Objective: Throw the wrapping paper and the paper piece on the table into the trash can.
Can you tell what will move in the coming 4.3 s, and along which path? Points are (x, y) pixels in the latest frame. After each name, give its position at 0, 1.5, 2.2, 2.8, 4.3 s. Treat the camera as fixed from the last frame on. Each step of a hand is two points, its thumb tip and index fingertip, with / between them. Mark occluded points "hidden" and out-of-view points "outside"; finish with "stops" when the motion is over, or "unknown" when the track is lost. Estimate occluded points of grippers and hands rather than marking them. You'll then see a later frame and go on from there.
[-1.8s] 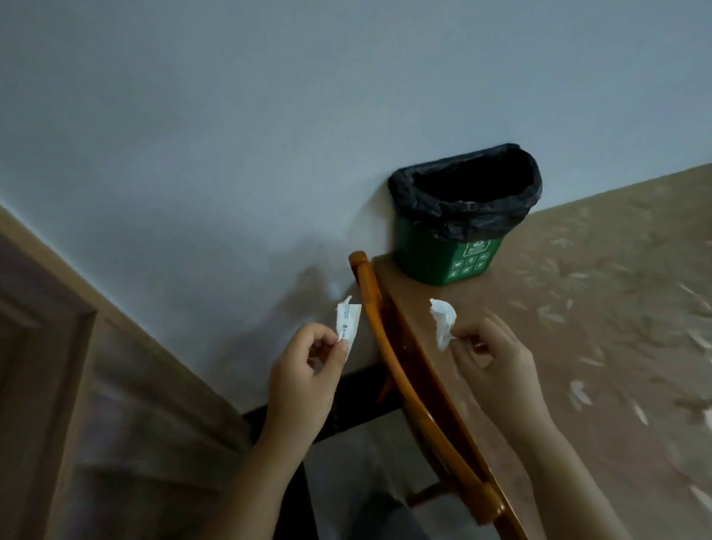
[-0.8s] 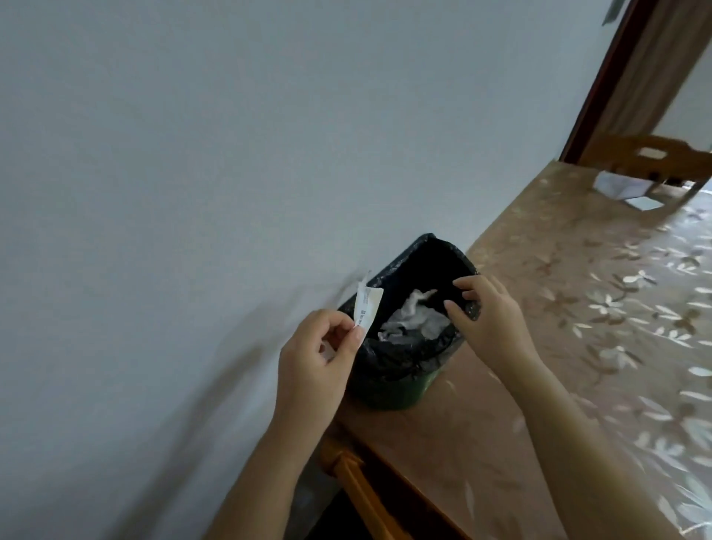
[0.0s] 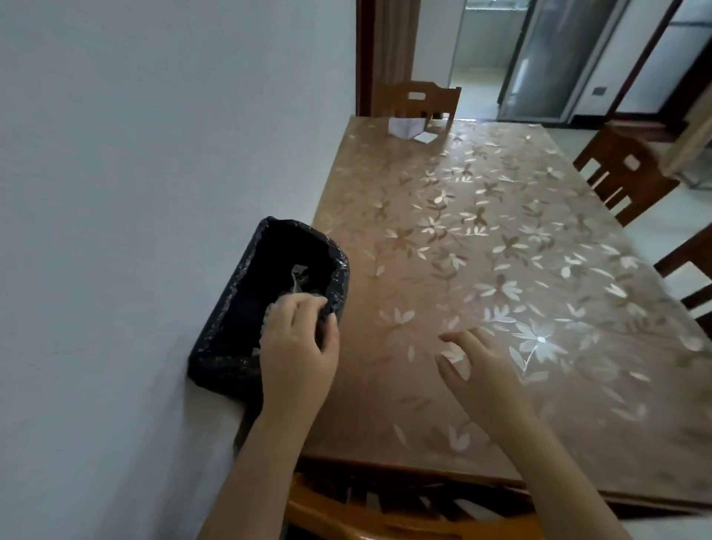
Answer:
left hand: (329, 313)/(322, 304) outside outside outside (641, 76)/(630, 81)
right hand: (437, 356)/(438, 337) outside outside outside (653, 81)/(649, 79)

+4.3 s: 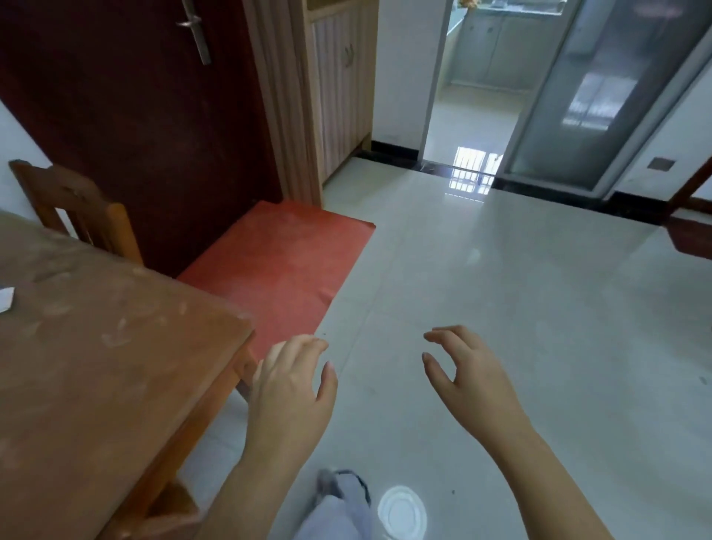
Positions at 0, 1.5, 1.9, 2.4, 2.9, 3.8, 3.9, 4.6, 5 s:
clear plastic wrapper with pink label: hidden outside outside outside outside outside outside (32, 265) (157, 276)
white square paper piece: (4, 298) (4, 298) (4, 298) (4, 298) outside (16, 277) (14, 271) (80, 239) (217, 243)
left hand: (326, 361)/(325, 349) (134, 155)/(128, 166) (20, 192)/(14, 205) outside outside (33, 273)/(26, 266) (32, 266)/(26, 260) (94, 239)/(83, 227) (224, 239)/(220, 232)
right hand: (428, 356)/(427, 341) (159, 135)/(151, 139) (54, 152)/(44, 157) outside outside outside outside (11, 250)/(8, 241) (129, 262)/(132, 253)

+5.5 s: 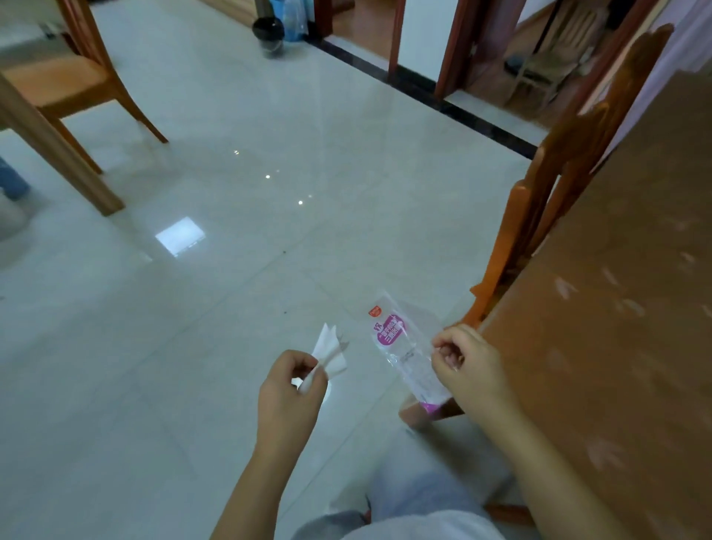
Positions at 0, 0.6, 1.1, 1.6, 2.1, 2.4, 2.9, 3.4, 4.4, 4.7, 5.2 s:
clear plastic wrapper with pink label: (408, 352) (401, 173) (422, 91) (461, 47) (561, 3) outside outside outside outside outside outside
white square paper piece: (327, 353) (355, 147) (387, 61) (435, 28) outside outside outside outside outside outside outside
left hand: (319, 368)/(319, 369) (345, 157)/(347, 151) (380, 66)/(378, 61) (428, 32)/(426, 26) outside outside outside outside outside outside outside
right hand: (438, 356)/(432, 351) (421, 170)/(419, 160) (436, 88)/(435, 81) (472, 43)/(472, 37) outside outside outside outside outside outside outside

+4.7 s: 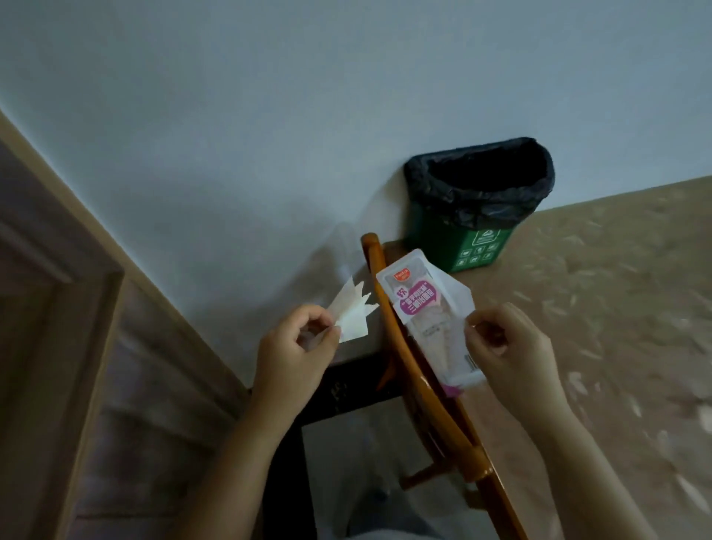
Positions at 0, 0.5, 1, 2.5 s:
clear plastic wrapper with pink label: (432, 318) (460, 209) (465, 152) (482, 156)
white square paper piece: (349, 313) (375, 208) (376, 159) (463, 164)
left hand: (338, 329)/(337, 331) (362, 220)/(360, 212) (366, 172)/(362, 165) (454, 174)/(453, 169)
right hand: (465, 334)/(464, 327) (489, 229)/(484, 220) (495, 145)/(492, 145) (511, 264)/(520, 256)

